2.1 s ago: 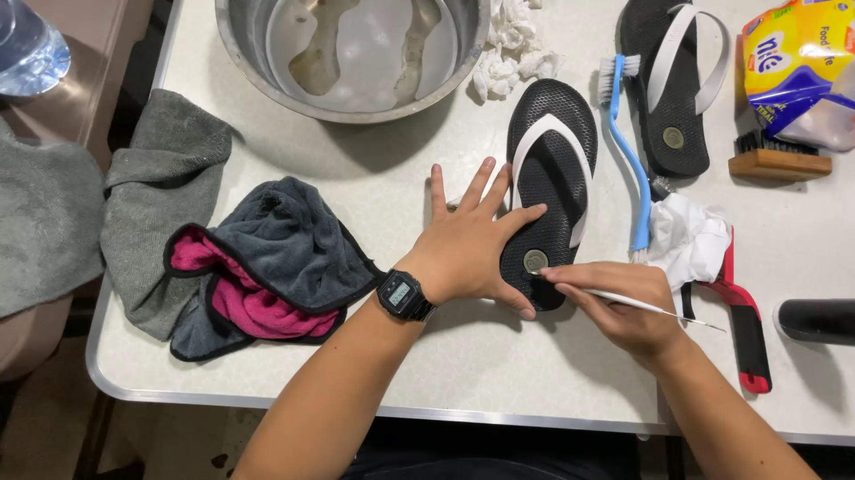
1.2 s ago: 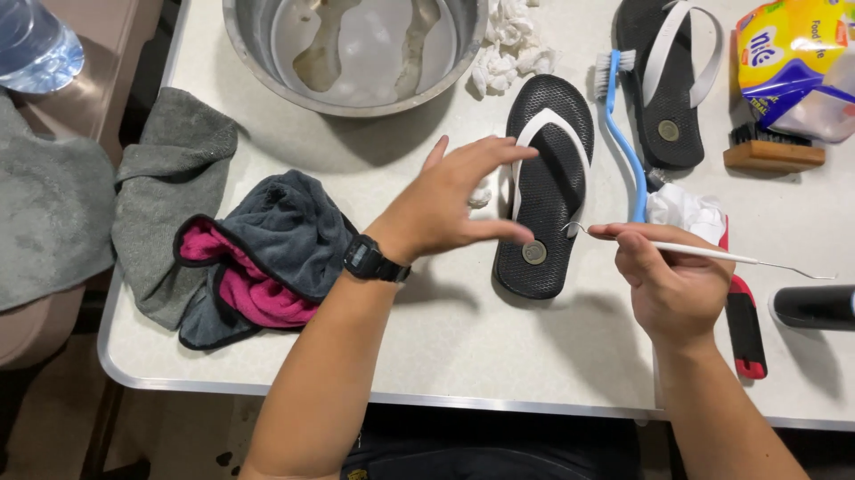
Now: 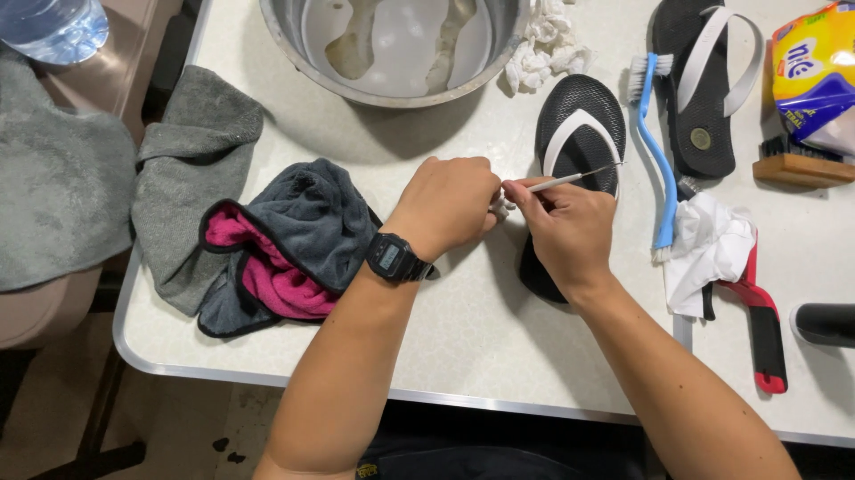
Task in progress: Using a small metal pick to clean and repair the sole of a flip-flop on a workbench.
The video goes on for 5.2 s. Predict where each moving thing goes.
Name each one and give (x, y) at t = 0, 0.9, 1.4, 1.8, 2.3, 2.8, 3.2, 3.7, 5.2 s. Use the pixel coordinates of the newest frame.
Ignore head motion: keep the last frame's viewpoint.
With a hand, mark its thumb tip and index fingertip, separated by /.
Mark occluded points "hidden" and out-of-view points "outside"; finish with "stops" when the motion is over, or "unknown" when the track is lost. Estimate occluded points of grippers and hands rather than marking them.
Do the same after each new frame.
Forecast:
white-handled metal pick: (554, 183) (682, 268) (661, 268) (663, 273) (655, 322) (649, 267) (647, 287) (654, 274) (650, 272)
left hand: (491, 216)/(483, 208) (556, 283)/(575, 201) (550, 300)/(564, 202) (551, 299)/(565, 204) (556, 303)/(558, 208) stops
right hand: (515, 179)/(511, 188) (612, 252)/(610, 245) (600, 252)/(594, 240) (606, 256)/(599, 247) (594, 286)/(591, 283) (589, 247)/(586, 239) (576, 265)/(571, 255) (585, 250)/(582, 241) (587, 246)/(586, 241)

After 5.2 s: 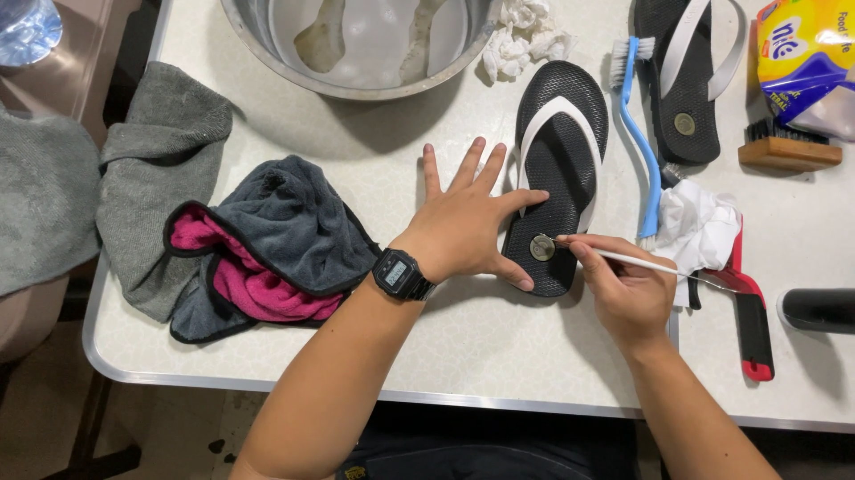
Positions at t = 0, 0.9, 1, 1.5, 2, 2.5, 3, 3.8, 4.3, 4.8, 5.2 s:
white-handled metal pick: (633, 261) (647, 247) (648, 247) (645, 250) (698, 241) (712, 209) (546, 160) (630, 213) (636, 215) (564, 205) (560, 206)
left hand: (535, 297)/(540, 199) (534, 297)/(541, 199) (534, 299)/(541, 199) (535, 299)/(540, 200) (538, 267)/(553, 141) (446, 176)/(461, 174) (459, 205)/(466, 174) (478, 201)/(478, 178) (472, 206)/(475, 184) (473, 208)/(474, 186) (479, 215)/(476, 193)
right hand: (570, 237)/(568, 231) (585, 234)/(584, 230) (586, 232)/(585, 230) (581, 232)/(583, 232) (636, 224)/(620, 241) (643, 195)/(631, 213) (492, 158)/(498, 170) (558, 192)/(561, 198) (561, 197)/(562, 205) (508, 179)/(507, 188) (506, 181)/(503, 191)

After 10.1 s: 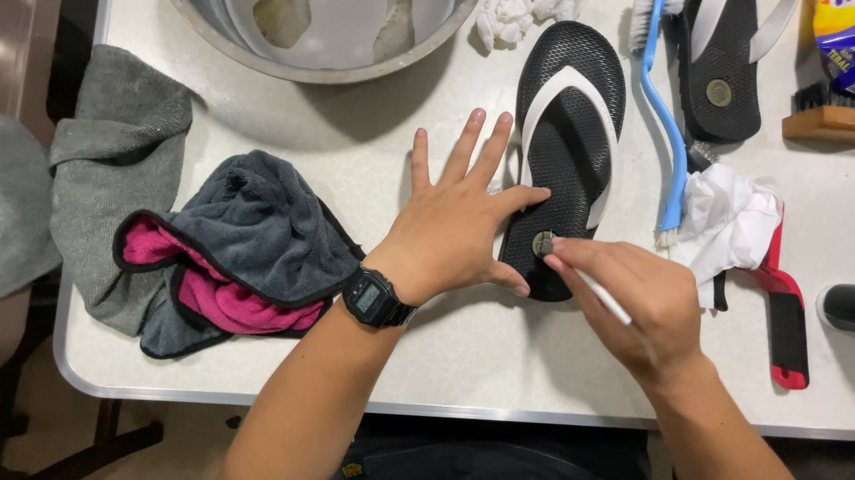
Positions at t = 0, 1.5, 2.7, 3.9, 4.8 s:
white-handled metal pick: (604, 297) (682, 280) (646, 237) (700, 258) (673, 283)
left hand: (525, 299)/(544, 196) (525, 298)/(546, 194) (441, 166)/(448, 157) (531, 260)/(549, 179) (534, 282)/(553, 192)
right hand: (552, 261)/(557, 250) (597, 266)/(598, 257) (567, 218)/(573, 210) (639, 243)/(622, 239) (617, 264)/(603, 258)

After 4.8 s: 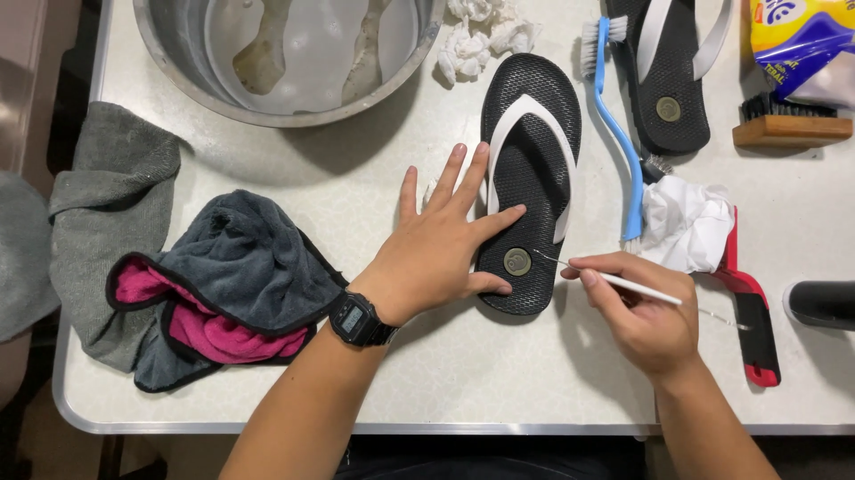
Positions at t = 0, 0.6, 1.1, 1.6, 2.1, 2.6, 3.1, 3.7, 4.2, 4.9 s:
white-handled metal pick: (636, 288) (629, 336) (674, 364) (657, 406) (674, 384) (687, 359) (679, 367) (665, 395) stops
left hand: (509, 295)/(521, 208) (515, 298)/(526, 211) (540, 340)/(550, 239) (536, 334)/(554, 244) (539, 330)/(554, 244) (546, 294)/(553, 245) stops
right hand: (583, 273)/(571, 268) (583, 303)/(569, 298) (618, 329)/(600, 331) (611, 360)/(596, 353) (620, 347)/(605, 339) (625, 324)/(609, 322) (623, 327)/(610, 320) (615, 346)/(602, 342) stops

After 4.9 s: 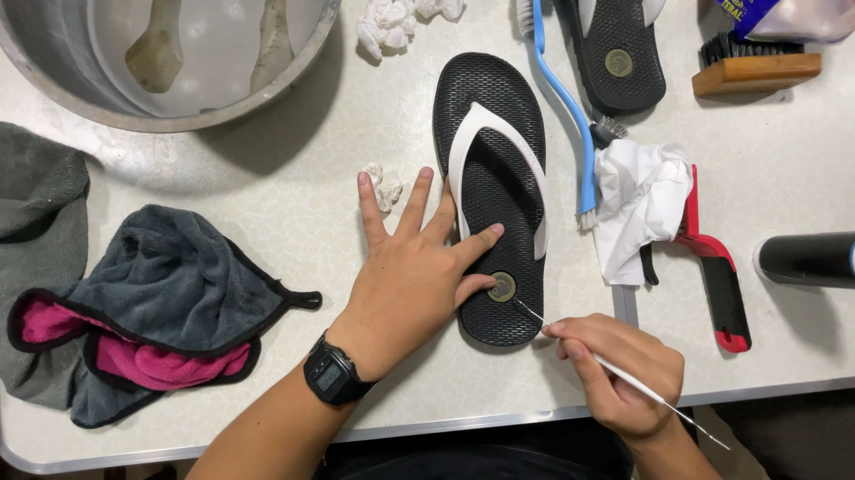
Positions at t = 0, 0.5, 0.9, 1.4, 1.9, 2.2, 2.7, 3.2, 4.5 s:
white-handled metal pick: (624, 376) (632, 361) (630, 366) (630, 366) (627, 368) (626, 367) (632, 360) (623, 357) (611, 348)
right hand: (574, 332)/(558, 326) (577, 321)/(562, 316) (576, 327)/(561, 321) (577, 324)/(561, 320) (575, 327)/(560, 322) (574, 328)/(560, 321) (576, 322)/(562, 316) (574, 315)/(560, 309) (561, 308)/(546, 301)

